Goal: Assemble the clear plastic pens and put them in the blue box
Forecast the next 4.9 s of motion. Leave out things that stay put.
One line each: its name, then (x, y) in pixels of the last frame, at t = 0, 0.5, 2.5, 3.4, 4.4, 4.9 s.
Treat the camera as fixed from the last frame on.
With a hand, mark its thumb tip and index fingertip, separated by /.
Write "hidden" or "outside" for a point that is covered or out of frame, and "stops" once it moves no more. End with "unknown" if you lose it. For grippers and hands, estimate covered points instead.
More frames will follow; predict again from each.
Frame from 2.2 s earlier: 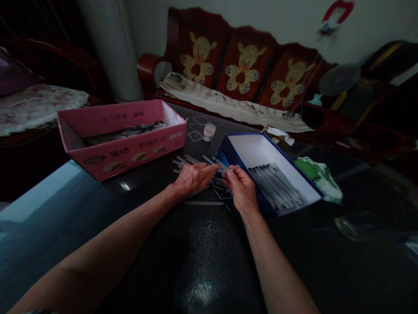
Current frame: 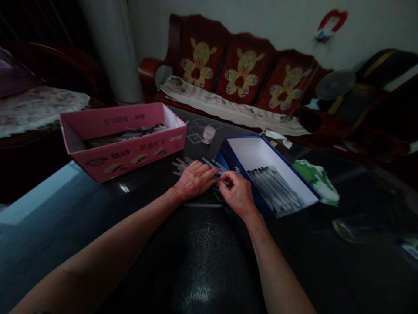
clear plastic pen: (219, 178) (276, 185) hidden hidden hidden hidden
clear plastic pen barrel: (203, 205) (203, 205) hidden (209, 169) (212, 175) (215, 169)
thin pen refill: hidden hidden hidden (243, 174) (221, 173) (222, 170)
left hand: (217, 180)/(219, 171) (201, 165)/(207, 152) unknown
right hand: (220, 181)/(219, 181) (281, 188)/(277, 186) (212, 200)/(208, 201) (233, 170)/(232, 164) (231, 170)/(230, 166) (227, 173)/(224, 172)

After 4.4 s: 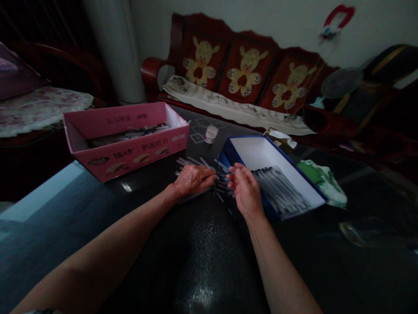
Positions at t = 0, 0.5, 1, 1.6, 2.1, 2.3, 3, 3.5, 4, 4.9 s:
clear plastic pen barrel: (214, 175) (218, 169) (216, 169) (214, 170) (218, 173) (217, 173) (217, 174) (218, 176) (220, 176) (207, 163)
left hand: (214, 176)/(214, 178) (214, 176)/(223, 167) (211, 174)/(219, 168) (213, 174)/(217, 169) (214, 176)/(220, 171) (215, 176)/(220, 172) (215, 178)/(219, 175) (218, 177)/(219, 176) (218, 179)/(220, 177) (209, 157)/(211, 159)
right hand: (235, 170)/(233, 166) (230, 174)/(226, 172) (230, 199)/(226, 200) (228, 180)/(224, 176) (228, 175)/(226, 171) (228, 174)/(227, 171) (221, 177)/(219, 173) (221, 175)/(219, 178) (224, 176)/(221, 180) (212, 177)/(208, 184)

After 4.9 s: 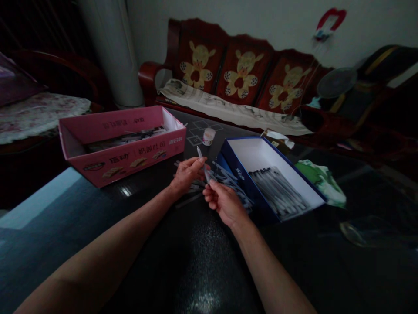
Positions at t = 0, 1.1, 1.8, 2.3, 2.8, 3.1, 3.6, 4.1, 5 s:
clear plastic pen barrel: (204, 166) (196, 153) (215, 171) (218, 177) (217, 178) (216, 179) (215, 179) (216, 178) (226, 172)
left hand: (206, 159)/(208, 162) (193, 159)/(196, 153) (209, 177)/(217, 170) (211, 184)/(219, 178) (213, 182)/(215, 187) (214, 182)/(212, 188) (214, 183)/(210, 186) (214, 182)/(212, 181) (215, 180)/(222, 167)
right hand: (209, 180)/(206, 187) (199, 195)/(191, 192) (226, 178)/(223, 171) (227, 179)/(219, 172) (225, 178)/(223, 171) (226, 176)/(223, 171) (223, 177)/(223, 174) (224, 175)/(223, 173) (235, 179)/(228, 173)

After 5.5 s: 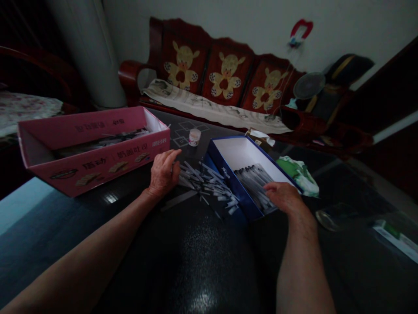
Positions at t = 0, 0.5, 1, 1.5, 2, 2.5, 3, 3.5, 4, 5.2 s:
clear plastic pen barrel: (179, 200) (179, 200) (179, 200) (179, 190) (192, 174) (184, 161) (190, 168) (194, 170) (197, 173) (194, 171)
thin pen refill: hidden hidden hidden hidden hidden (204, 194) (211, 169) (212, 170) (205, 174) hidden
left hand: (176, 162)/(181, 151) (175, 160)/(179, 152) (171, 158)/(174, 152) (177, 161)/(182, 155) (193, 165)/(198, 169) (183, 164)/(186, 158) (189, 171)/(193, 166) (193, 174)/(197, 168) (197, 178)/(203, 170) (193, 175)/(198, 168)
right hand: (270, 193)/(264, 189) (259, 183)/(258, 185) (185, 204)/(180, 200) (190, 192)/(187, 190) (200, 183)/(197, 181) (209, 193)/(206, 195) (226, 168)/(226, 168) (234, 165)/(234, 165) (211, 173)/(214, 173) (199, 197)/(197, 195)

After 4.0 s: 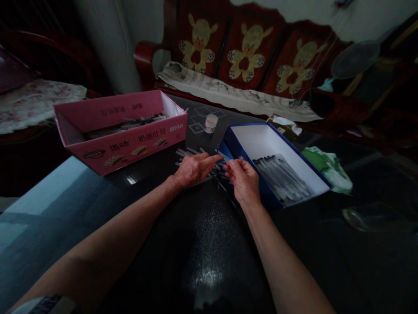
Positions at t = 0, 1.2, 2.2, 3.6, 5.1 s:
clear plastic pen barrel: (216, 160) (212, 158) (219, 165) (217, 168) (207, 158)
left hand: (214, 165)/(221, 157) (210, 162)/(215, 155) (215, 168)/(219, 164) (215, 171)/(217, 170) (211, 153)/(216, 152)
right hand: (230, 160)/(232, 161) (215, 184)/(213, 182) (222, 167)/(221, 162) (222, 168)/(219, 167) (204, 171)/(193, 178)

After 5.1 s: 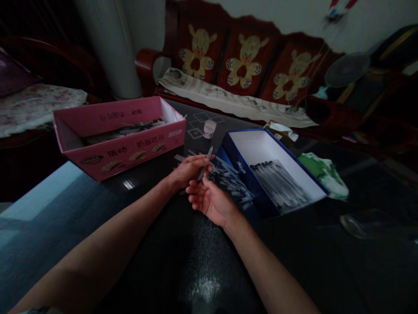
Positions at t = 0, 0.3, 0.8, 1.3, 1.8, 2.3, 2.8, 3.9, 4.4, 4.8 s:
clear plastic pen barrel: (205, 164) (205, 157) (209, 159) (216, 164) (219, 170) (218, 172) (218, 172) (260, 153) (282, 180) hidden
left hand: (209, 159)/(214, 158) (206, 161)/(213, 160) (208, 163)/(212, 165) (213, 169)/(220, 166) (215, 175)/(223, 171) (215, 175)/(209, 184) (215, 175)/(212, 180) (196, 158)/(198, 138) (187, 152)/(190, 138) (190, 152)/(193, 145)
right hand: (202, 177)/(191, 184) (218, 183)/(214, 182) (232, 188)/(228, 187) (231, 167)/(231, 163) (228, 166)/(229, 165) (223, 169)/(223, 166) (223, 169)/(224, 167) (274, 171)/(270, 168) (288, 182)/(288, 181) (235, 184)/(230, 187)

